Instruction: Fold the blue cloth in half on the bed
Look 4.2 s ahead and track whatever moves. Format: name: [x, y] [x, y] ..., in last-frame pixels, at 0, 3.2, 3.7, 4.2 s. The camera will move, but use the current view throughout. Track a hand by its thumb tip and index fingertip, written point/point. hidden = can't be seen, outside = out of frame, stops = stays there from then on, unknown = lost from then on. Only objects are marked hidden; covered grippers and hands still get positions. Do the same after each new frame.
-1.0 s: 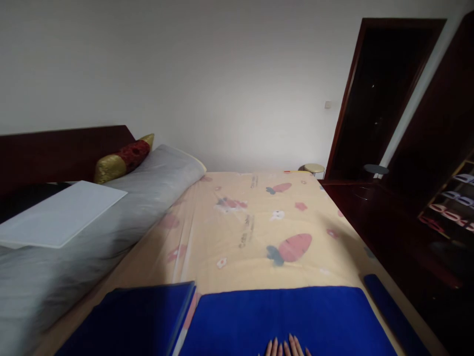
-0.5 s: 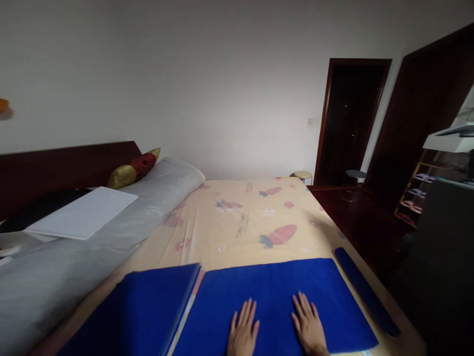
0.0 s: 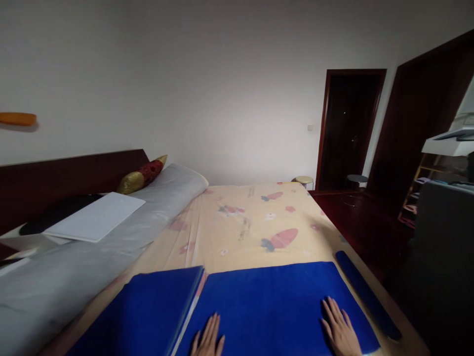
right hand: [322, 322]/[324, 300] [330, 324]/[331, 304] [280, 326]/[277, 307] [303, 322]/[299, 304]

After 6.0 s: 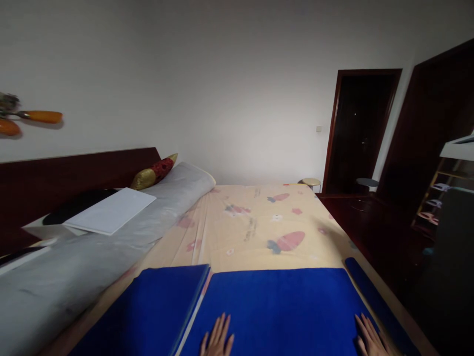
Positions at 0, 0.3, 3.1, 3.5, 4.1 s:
blue cloth: [284, 314] [284, 314] [284, 314] [280, 289] [275, 294]
left hand: [232, 337]/[229, 317] [215, 337]/[216, 317] [275, 267]/[279, 266] [259, 238]/[258, 240] [222, 261]/[223, 250]
right hand: [358, 340]/[359, 318] [341, 331]/[339, 311] unknown

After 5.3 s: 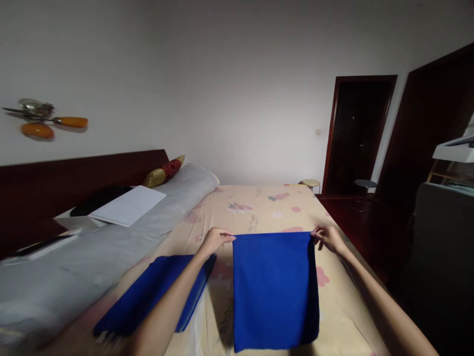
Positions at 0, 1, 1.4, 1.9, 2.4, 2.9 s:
left hand: [237, 238]/[234, 238] [258, 321]/[260, 320] [275, 313]/[274, 295] [269, 313]/[268, 296] [266, 312]/[269, 293] [264, 290]/[265, 275]
right hand: [309, 232]/[314, 237] [302, 311]/[299, 313] [277, 315]/[277, 299] [284, 312]/[289, 295] [282, 311]/[283, 295] [280, 289]/[281, 277]

